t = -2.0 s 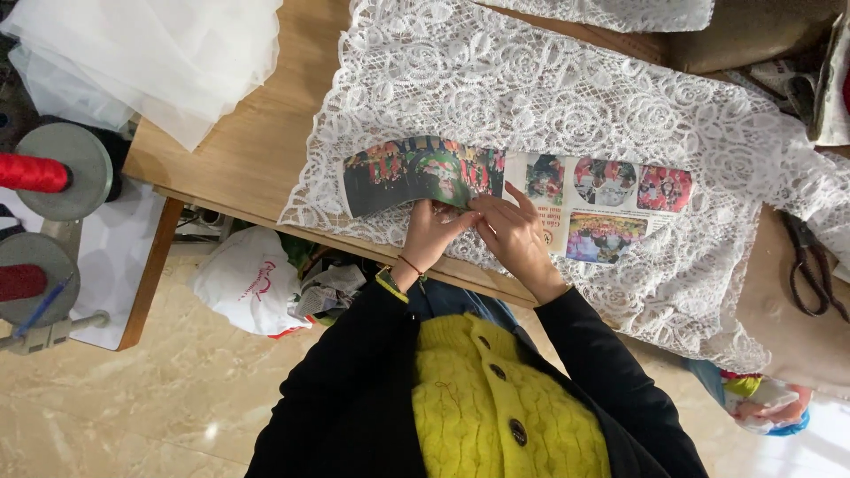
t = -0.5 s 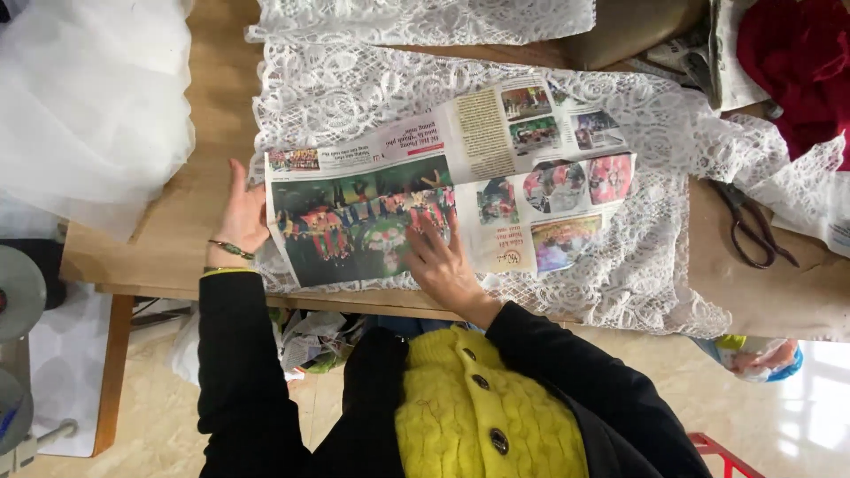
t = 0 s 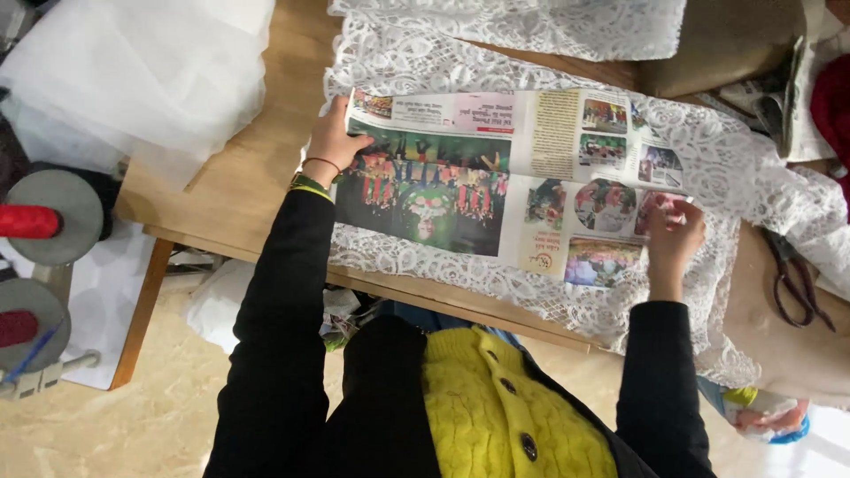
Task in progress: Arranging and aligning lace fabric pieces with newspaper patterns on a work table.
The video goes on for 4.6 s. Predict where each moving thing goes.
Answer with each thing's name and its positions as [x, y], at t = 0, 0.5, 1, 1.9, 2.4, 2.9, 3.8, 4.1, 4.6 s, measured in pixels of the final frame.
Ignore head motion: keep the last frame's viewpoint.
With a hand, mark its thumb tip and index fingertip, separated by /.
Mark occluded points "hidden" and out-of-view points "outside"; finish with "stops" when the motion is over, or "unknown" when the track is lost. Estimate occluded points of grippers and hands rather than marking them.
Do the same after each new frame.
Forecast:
newspaper pattern with colour photos: [511, 179] [499, 193] [501, 188] [505, 181] [505, 188] [500, 190] [493, 187] [494, 187] [505, 184]
left hand: [371, 138]/[351, 107] [365, 123]/[341, 87] [483, 183]/[471, 128] [462, 176]/[443, 123] [385, 151]/[353, 114] [492, 162]/[469, 116] [478, 153]/[442, 102] [470, 150]/[436, 103] [463, 156]/[437, 105]
right hand: [650, 199]/[669, 200] [656, 237]/[678, 227] [658, 243]/[662, 235] [541, 209]/[559, 177] [587, 205]/[617, 178] [594, 205]/[623, 176] [592, 202]/[612, 172] [581, 202]/[601, 176] [612, 240]/[637, 215]

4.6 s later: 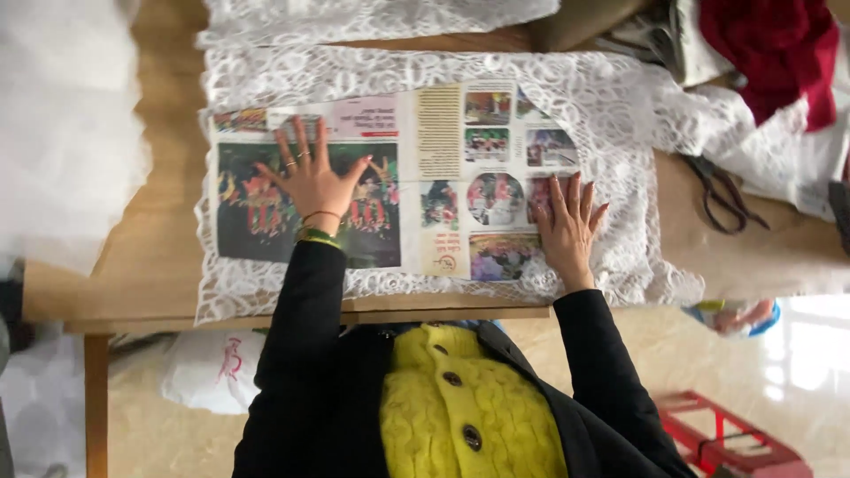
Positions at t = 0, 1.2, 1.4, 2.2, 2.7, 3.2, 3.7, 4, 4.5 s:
white lace fabric piece: [618, 186] [618, 228] [626, 233] [626, 233] [630, 237] [731, 291] [710, 279] [704, 288] [695, 289]
left hand: [363, 161]/[320, 118] [549, 305]/[563, 264] [573, 336]/[592, 294] [580, 334]/[599, 295] [578, 332]/[596, 293] [571, 412]/[556, 390] [593, 400]/[593, 410] [595, 398]/[594, 408] [564, 379]/[555, 393]
right hand: [533, 206]/[551, 175] [732, 324]/[714, 296] [678, 443]/[662, 423] [554, 392]/[554, 383] [556, 392]/[569, 378] [570, 420]/[573, 412] [647, 423]/[643, 389] [644, 417]/[642, 378] [697, 404]/[692, 404]

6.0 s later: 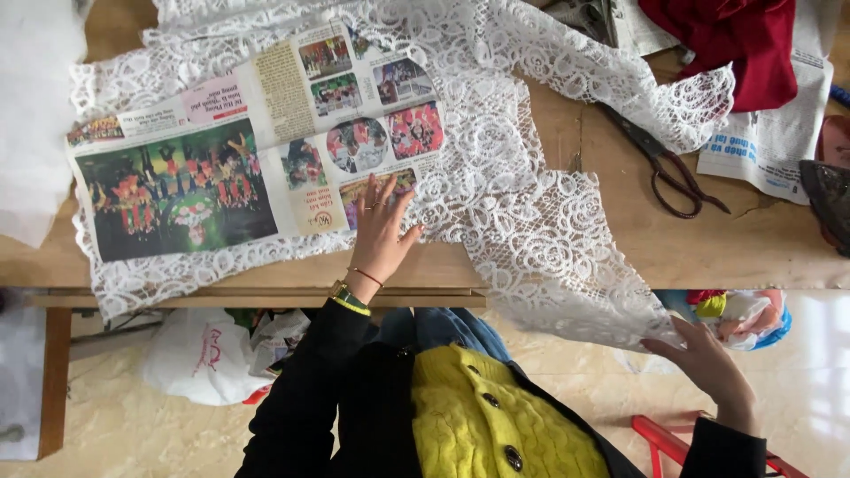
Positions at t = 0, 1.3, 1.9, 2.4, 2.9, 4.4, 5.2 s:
newspaper pattern with colour photos: [259, 150] outside stops
white lace fabric piece: [478, 139] [382, 87] [346, 84] [274, 75] [277, 70] [265, 100] [339, 30]
newspaper pattern with blue headline: [777, 133] [777, 133] outside outside outside [406, 88] [409, 135]
dark metal scissors: [660, 162] [660, 162] [660, 162] [660, 162] [660, 162] [617, 58] [666, 25]
left hand: [420, 225]/[415, 193] [359, 109]/[338, 83] [330, 78]/[295, 54] [310, 55]/[273, 27] [379, 54]/[330, 30] [413, 167]/[403, 164] [398, 68]/[409, 80]
right hand: [644, 338]/[647, 328] [519, 143]/[529, 99] [708, 67]/[702, 30] [824, 28]/[825, 2] outside [633, 78]/[647, 44] [619, 151]/[627, 110]

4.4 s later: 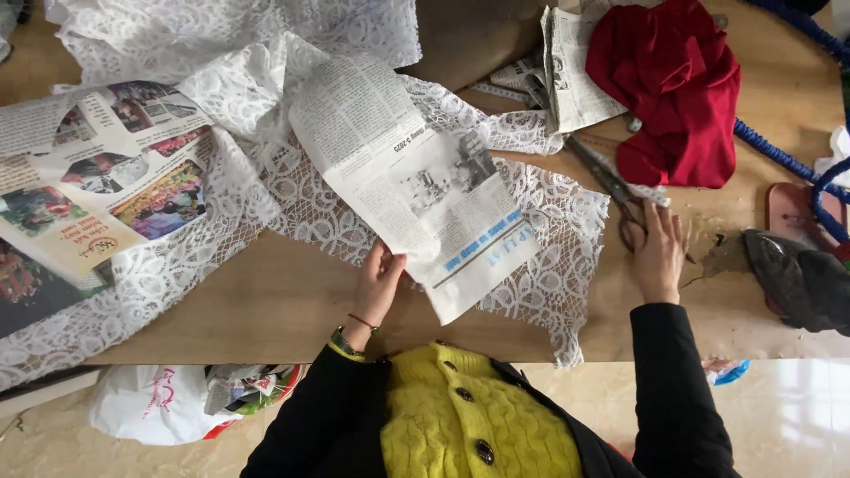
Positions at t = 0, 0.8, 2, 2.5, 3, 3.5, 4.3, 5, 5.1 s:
white lace fabric piece: [266, 166] [355, 127] [349, 153] [344, 146] [329, 173] stops
newspaper pattern with blue headline: [412, 186] [403, 247] [451, 266] [448, 265] [513, 228] [495, 235] [507, 251] [518, 251] [515, 251]
dark metal scissors: [620, 197] [674, 216] stops
left hand: [402, 261]/[393, 250] [408, 170]/[417, 180] [451, 196]/[447, 207] [450, 198]/[454, 200] [439, 168]/[439, 167] [411, 267]/[407, 262] [399, 252]/[376, 205] [417, 222]/[397, 221] [415, 217]/[396, 217]
right hand: [631, 222]/[650, 195] [604, 293]/[620, 255] [680, 244]/[683, 239] [770, 146]/[815, 121] [629, 223]/[636, 213] [568, 312]/[571, 303] [585, 309]/[608, 283] [544, 288]/[566, 260] [539, 287]/[561, 259]

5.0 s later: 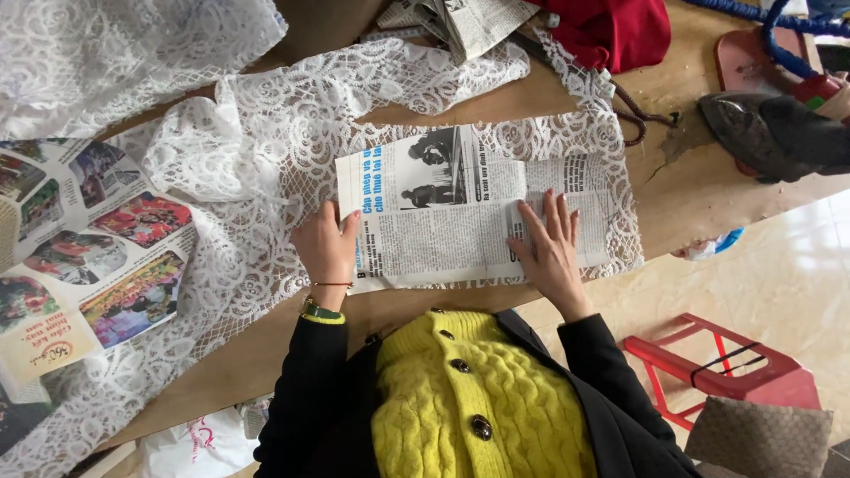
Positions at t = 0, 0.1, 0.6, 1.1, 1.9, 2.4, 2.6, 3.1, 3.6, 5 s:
white lace fabric piece: [246, 199] [246, 199] [246, 199] [246, 199] [246, 199] [246, 199] [246, 199] [246, 199] [240, 237] [216, 209]
red cloth: [611, 29] [611, 29] [611, 29] [611, 29] [611, 29] [611, 29] [611, 29] [611, 29] [611, 29] outside
left hand: [360, 215]/[339, 220] [355, 210]/[336, 217] [364, 250]/[332, 226] [360, 258]/[338, 235] [439, 256]/[430, 211] [294, 252]/[266, 226] [205, 274]/[172, 256] [13, 413]/outside [33, 437]/outside [316, 303]/[271, 276]
right hand: [509, 239]/[522, 203] [504, 239]/[517, 203] [506, 238]/[522, 201] [509, 239]/[525, 200] [570, 240]/[610, 209] [601, 227]/[633, 204] [549, 189]/[562, 159] [268, 187]/[257, 156] [169, 152]/[165, 122] [537, 6]/outside

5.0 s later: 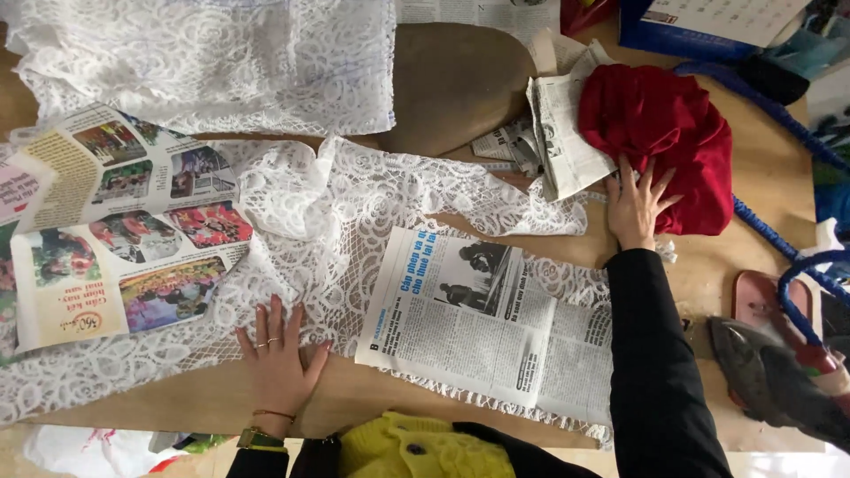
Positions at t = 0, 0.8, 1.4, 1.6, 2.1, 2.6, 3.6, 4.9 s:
newspaper pattern with colour photos: [73, 232] [73, 232] [73, 232] [73, 232] [73, 232] [242, 260] [256, 260] [295, 262]
white lace fabric piece: [299, 232] [299, 232] [423, 286] [443, 293] [458, 313] [461, 317] [456, 288] [466, 308]
red cloth: [661, 139] [671, 167] [711, 225] stops
left hand: [324, 348]/[297, 307] [343, 345]/[329, 314] [474, 436]/[489, 383] outside/[508, 398] [251, 367]/[258, 347] [259, 263]/[252, 217] [160, 299]/[121, 259] [59, 257]/[53, 262]
right hand: [608, 180]/[620, 157] [608, 192]/[608, 175] [574, 288]/[581, 276] [665, 270]/[674, 264] [605, 293]/[614, 263] [389, 410]/[392, 371] [417, 348]/[439, 322] [453, 212]/[440, 200]

